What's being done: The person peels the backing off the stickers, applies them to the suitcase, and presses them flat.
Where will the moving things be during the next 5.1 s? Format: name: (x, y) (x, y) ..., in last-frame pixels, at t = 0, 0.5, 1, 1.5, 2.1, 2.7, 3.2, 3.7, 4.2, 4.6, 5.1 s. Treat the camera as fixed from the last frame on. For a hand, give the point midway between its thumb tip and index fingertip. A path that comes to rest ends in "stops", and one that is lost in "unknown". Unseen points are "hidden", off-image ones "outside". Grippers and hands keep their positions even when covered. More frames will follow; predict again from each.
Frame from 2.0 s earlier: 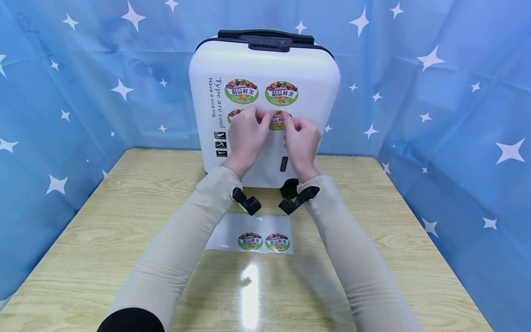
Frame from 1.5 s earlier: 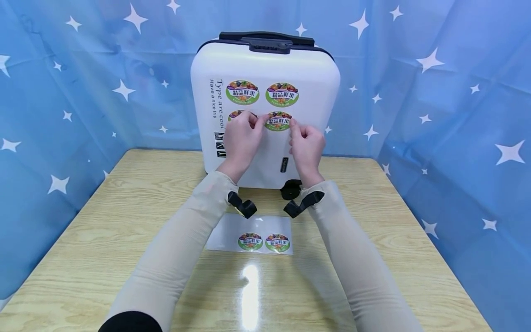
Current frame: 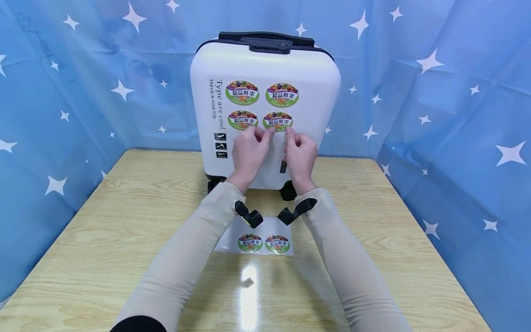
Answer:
left hand: (276, 133) (277, 134) (275, 138) (272, 145) (274, 151) (274, 160) (273, 170) (272, 186) (269, 205) (263, 219) (248, 236)
right hand: (292, 135) (290, 134) (285, 136) (285, 145) (287, 155) (285, 162) (283, 172) (282, 184) (277, 195) (274, 204) (269, 217)

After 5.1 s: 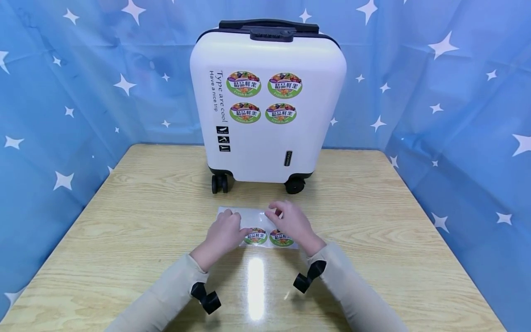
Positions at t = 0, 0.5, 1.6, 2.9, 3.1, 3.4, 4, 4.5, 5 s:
white glossy sticker backing sheet: (257, 226) (256, 227) (253, 227) (260, 216) (261, 216) (261, 216) (263, 216) (267, 214) (268, 214)
left hand: (252, 231) (246, 243) (242, 238) (255, 224) stops
right hand: (273, 211) (270, 230) (268, 232) (259, 229) (259, 228) (259, 228) (260, 226) (265, 229) (270, 228)

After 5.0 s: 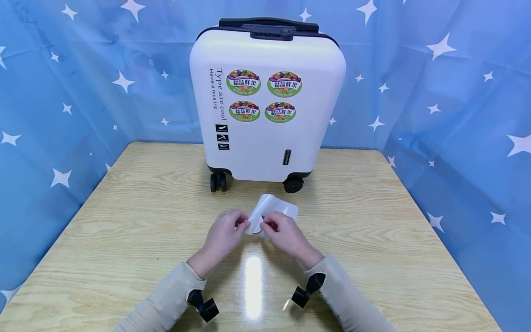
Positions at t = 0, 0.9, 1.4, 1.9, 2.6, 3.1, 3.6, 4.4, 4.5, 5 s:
white glossy sticker backing sheet: (267, 212) (264, 213) (264, 216) (264, 228) stops
oval fruit sticker: (258, 226) (268, 224) (282, 223) (285, 213) (272, 203) (264, 204) (258, 206) (258, 220) (257, 220) (260, 215)
left hand: (255, 223) (250, 228) (251, 233) (252, 234) (258, 210) (261, 202) (260, 202) (263, 213) (264, 214) (262, 209)
right hand: (269, 227) (283, 225) (298, 219) (299, 211) (289, 207) (281, 209) (271, 221) (272, 214) (271, 215) (276, 212)

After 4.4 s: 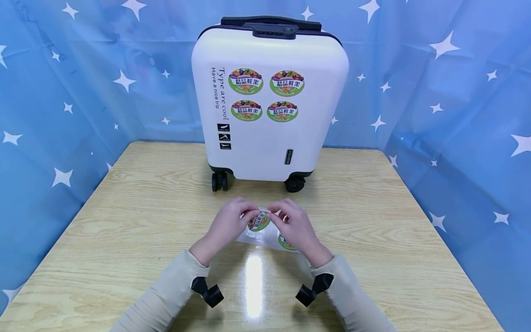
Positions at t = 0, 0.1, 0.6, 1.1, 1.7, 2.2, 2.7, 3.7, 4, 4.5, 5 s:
oval fruit sticker: (260, 219) (259, 219) (262, 215) (266, 203) (266, 197) (262, 194) (261, 188) (257, 170) (254, 164) (253, 152) (251, 142)
left hand: (265, 213) (265, 214) (264, 209) (260, 202) (259, 197) (257, 194) (256, 189) (249, 170) (248, 164) (246, 152) (245, 140)
right hand: (274, 214) (273, 215) (278, 212) (285, 202) (286, 197) (282, 196) (280, 189) (275, 172) (273, 165) (270, 155) (268, 143)

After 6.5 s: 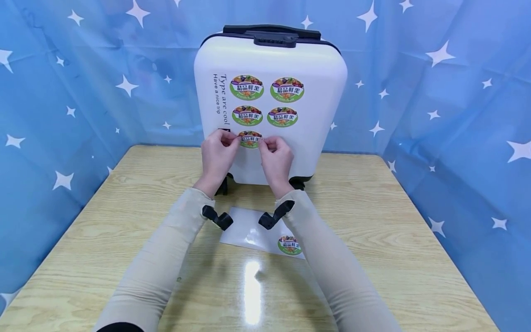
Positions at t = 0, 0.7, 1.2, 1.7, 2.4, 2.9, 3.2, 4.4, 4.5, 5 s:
left hand: (244, 138) (239, 141) (244, 135) (241, 135) (245, 148) (245, 151) (248, 154) (258, 180) (259, 183) (267, 198)
right hand: (267, 140) (271, 149) (267, 141) (271, 141) (268, 149) (270, 153) (270, 155) (283, 174) (284, 176) (289, 188)

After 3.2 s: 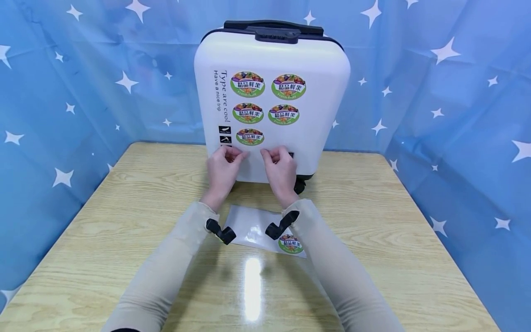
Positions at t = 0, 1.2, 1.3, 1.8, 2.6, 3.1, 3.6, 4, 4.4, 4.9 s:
left hand: (249, 153) (259, 179) (259, 181) (268, 196) (274, 223) (272, 243) (274, 241) (274, 244) (273, 244) (271, 239)
right hand: (271, 153) (284, 172) (285, 174) (290, 187) (296, 221) (301, 237) (301, 241) (299, 241) (297, 240) (291, 238)

